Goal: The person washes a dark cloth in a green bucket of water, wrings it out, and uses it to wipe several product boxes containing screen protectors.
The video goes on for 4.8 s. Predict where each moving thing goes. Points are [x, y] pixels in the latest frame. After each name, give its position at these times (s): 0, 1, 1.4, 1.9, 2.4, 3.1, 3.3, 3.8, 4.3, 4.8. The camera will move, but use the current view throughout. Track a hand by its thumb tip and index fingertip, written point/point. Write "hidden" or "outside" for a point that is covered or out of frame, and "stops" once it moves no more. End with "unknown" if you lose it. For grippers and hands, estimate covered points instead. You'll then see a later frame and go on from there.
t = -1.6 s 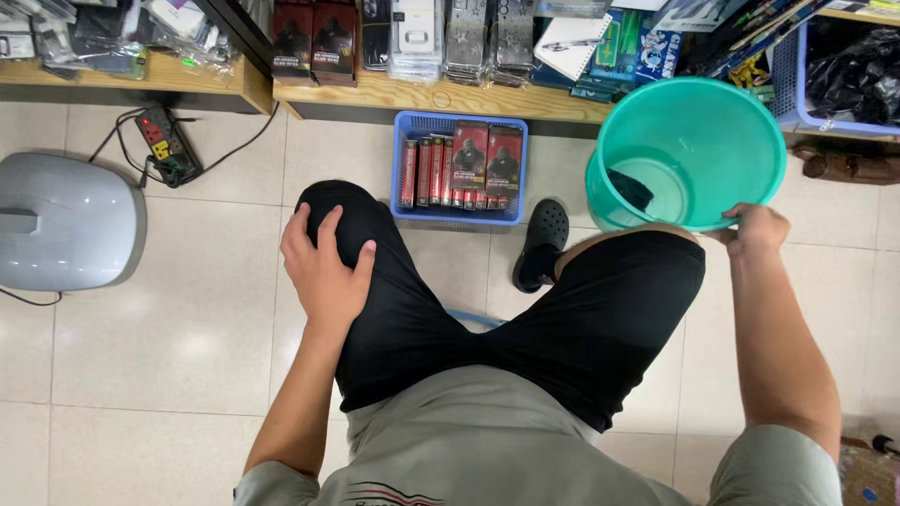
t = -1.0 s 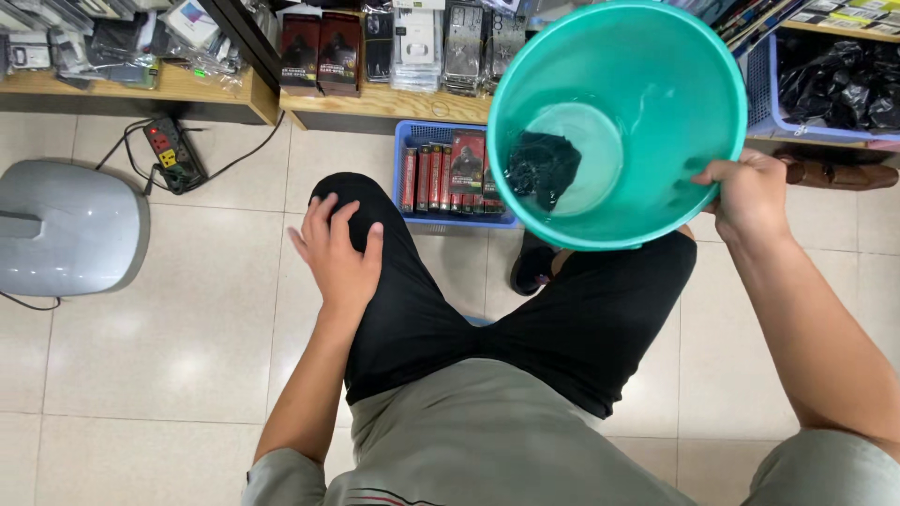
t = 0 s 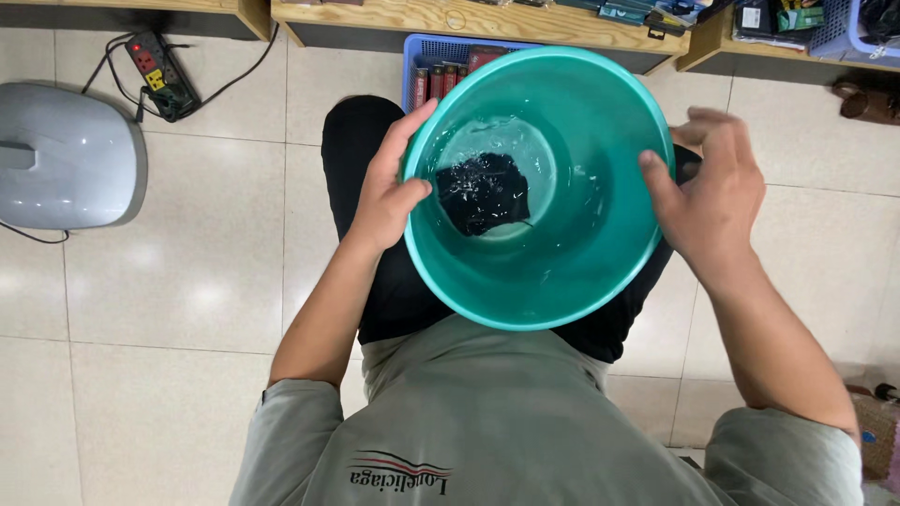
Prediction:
dark cloth: [482, 194] [503, 192] [521, 148] [524, 168] [517, 168] [535, 167] [546, 145] [501, 166] [502, 177] [527, 146]
left hand: [426, 189]/[433, 107] [487, 153]/[510, 124] [487, 164]/[492, 128] [495, 163]/[502, 152] [482, 164]/[485, 139] [530, 102]/[534, 129] [535, 115]/[541, 140] [487, 129]/[477, 142] [473, 163]/[467, 161] [513, 128]/[514, 139]
right hand: [638, 164]/[662, 145] [496, 164]/[507, 167] [505, 112]/[518, 122] [547, 170]/[539, 161] [553, 187]/[543, 183] [541, 98]/[541, 119] [546, 83]/[554, 106] [517, 159]/[519, 137] [533, 204]/[529, 175] [534, 119]/[534, 118]

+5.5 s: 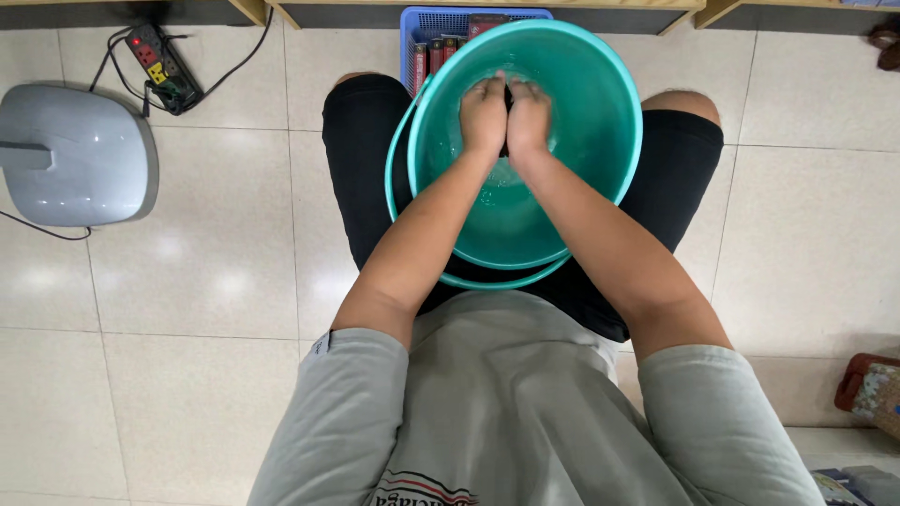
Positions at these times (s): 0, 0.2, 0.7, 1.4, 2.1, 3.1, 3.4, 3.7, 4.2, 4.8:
dark cloth: [506, 112] [502, 120] [489, 137] [511, 105] [501, 117] [508, 106] [527, 91] [528, 83] [535, 111] [552, 80]
left hand: [501, 77]/[510, 100] [494, 76]/[501, 96] [474, 126]/[468, 129] [505, 83]/[514, 95] [492, 77]/[496, 96] [512, 50]/[506, 85] [525, 59]/[528, 88] [523, 62]/[519, 95] [500, 90]/[491, 110] [524, 111]/[522, 100]
right hand: [523, 80]/[523, 95] [512, 91]/[504, 101] [507, 138]/[508, 133] [524, 68]/[524, 92] [511, 88]/[509, 103] [529, 78]/[525, 87] [543, 70]/[533, 75] [537, 65]/[532, 74] [548, 70]/[550, 56] [594, 25]/[587, 19]

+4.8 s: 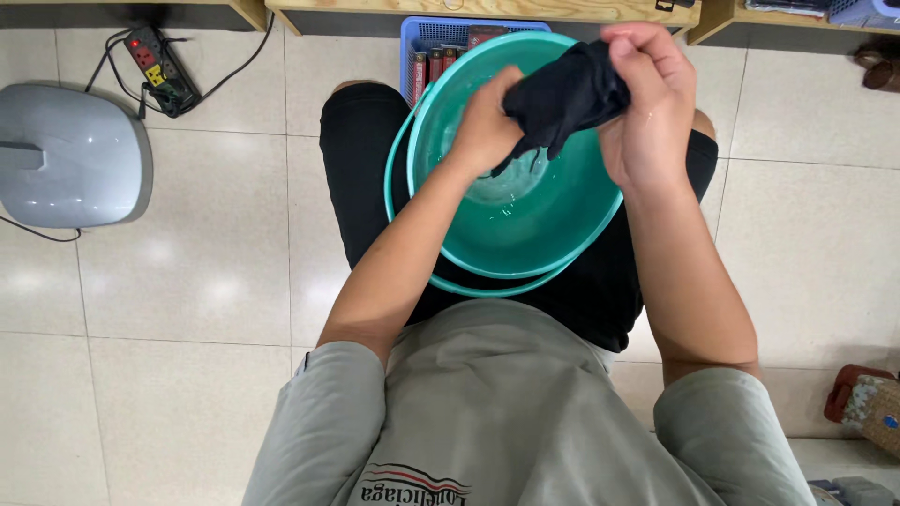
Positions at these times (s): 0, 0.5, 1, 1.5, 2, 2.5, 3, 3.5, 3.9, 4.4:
dark cloth: [562, 96] [522, 117] [529, 140] [540, 170] [500, 150] [498, 147] [522, 145] [527, 188] [493, 159] [491, 162]
left hand: [532, 124]/[530, 114] [525, 110]/[527, 81] [507, 141]/[529, 71] [510, 182]/[547, 131] [475, 161]/[485, 145] [498, 177]/[494, 164] [507, 170]/[510, 108] [510, 151]/[534, 159] [472, 166]/[483, 165] [489, 189]/[485, 186]
right hand: [607, 45]/[600, 39] [495, 175]/[537, 90] [527, 168]/[523, 150] [540, 179]/[523, 186] [514, 163]/[521, 151] [524, 136]/[525, 134] [517, 175]/[518, 163] [517, 221]/[533, 216] [511, 163]/[514, 160] [519, 135]/[517, 140]

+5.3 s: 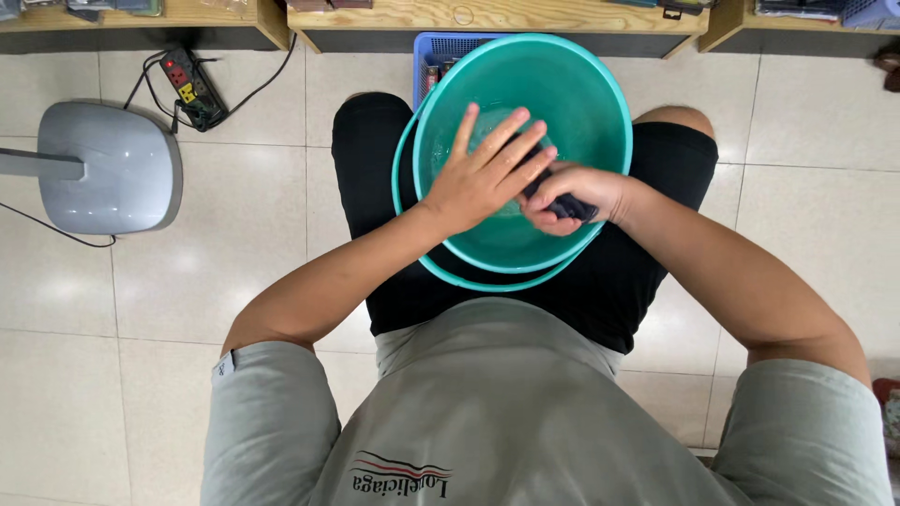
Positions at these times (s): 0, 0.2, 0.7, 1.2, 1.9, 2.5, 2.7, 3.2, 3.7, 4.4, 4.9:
dark cloth: [546, 186] [523, 197] [497, 167] [493, 165] [494, 165] [503, 152] [534, 124] [505, 138] [490, 158] [458, 126] [351, 115]
left hand: [529, 167]/[558, 143] [512, 181]/[523, 172] [508, 193]/[498, 188] [503, 196]/[480, 185] [508, 190]/[491, 184] [503, 160]/[489, 130] [496, 164]/[488, 156] [504, 158]/[495, 149] [485, 144]/[471, 163] [456, 104]/[453, 116] [293, 106]/[332, 97]
right hand: [533, 196]/[521, 191] [507, 228]/[537, 219] [512, 155]/[514, 152] [512, 133]/[512, 147] [488, 118]/[511, 137] [512, 180]/[511, 142] [533, 136]/[539, 121] [515, 153]/[514, 142] [570, 110]/[596, 98] [499, 288]/[517, 279] [561, 188]/[588, 209]

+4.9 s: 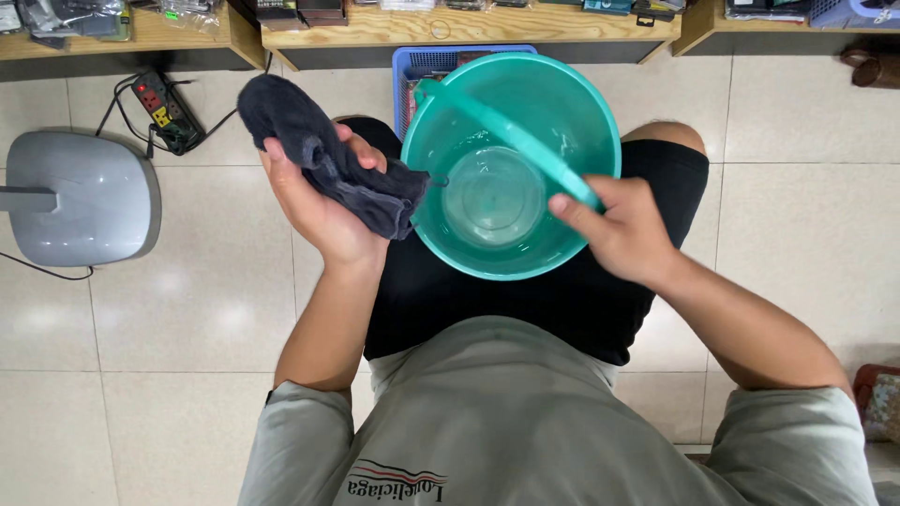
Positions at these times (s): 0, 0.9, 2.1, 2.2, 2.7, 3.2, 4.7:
green plastic bucket: [510, 166] [698, 54] [689, 107] stops
dark cloth: [332, 155] [417, 143] [449, 139] [451, 139] [481, 82] [468, 39] [509, 48]
left hand: [270, 150]/[311, 136] [398, 113]/[407, 114] [430, 116]/[442, 117] [432, 118]/[439, 110] [469, 74]/[457, 55] [434, 27]/[418, 49] outside
right hand: [550, 211]/[578, 232] [771, 13]/[792, 47] [750, 156]/[781, 165] [740, 157]/[778, 172] [561, 77]/[560, 16] [521, 20]/[517, 9] [532, 20]/[519, 11]

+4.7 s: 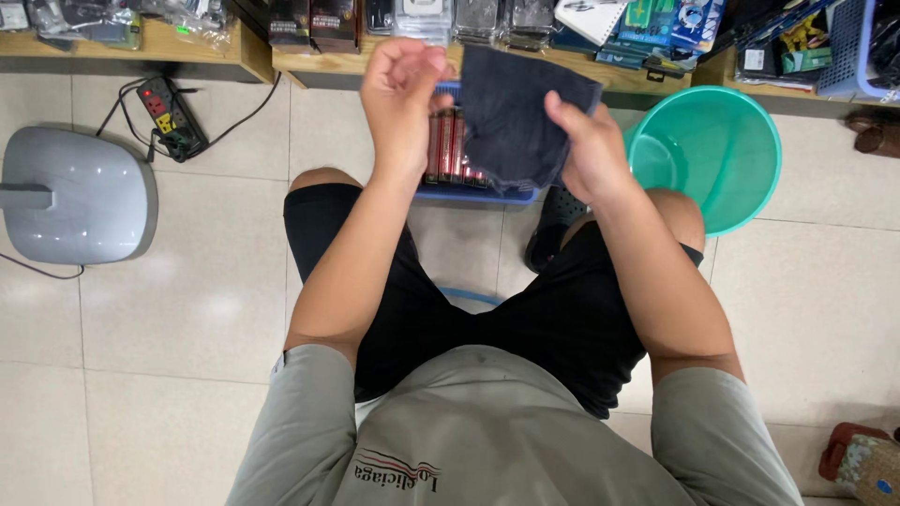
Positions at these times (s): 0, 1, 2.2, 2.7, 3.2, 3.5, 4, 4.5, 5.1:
dark cloth: [520, 118] [478, 161] [645, 95] [687, 76] [662, 6] [656, 12] [676, 65] [673, 38] [666, 36]
red and black screen protector box: [498, 119] [498, 119] [498, 119] [498, 119] [498, 119] [498, 119] [498, 119] [494, 22] hidden
blue plastic stool: [471, 301] [471, 301] [471, 301] [471, 301] [477, 278] [472, 287] stops
left hand: [451, 60]/[428, 49] [521, 185]/[525, 162] [481, 88]/[479, 78] [495, 120]/[501, 110] [491, 308]/[476, 318] [478, 331]/[469, 327] [472, 149]/[454, 139] [487, 135]/[462, 142] [471, 86]/[463, 84]
right hand: [546, 98]/[534, 81] [505, 180]/[484, 157] [675, 61]/[665, 52] [734, 44]/[718, 32] outside outside [722, 28]/[708, 33] outside/[704, 8] [714, 18]/outside

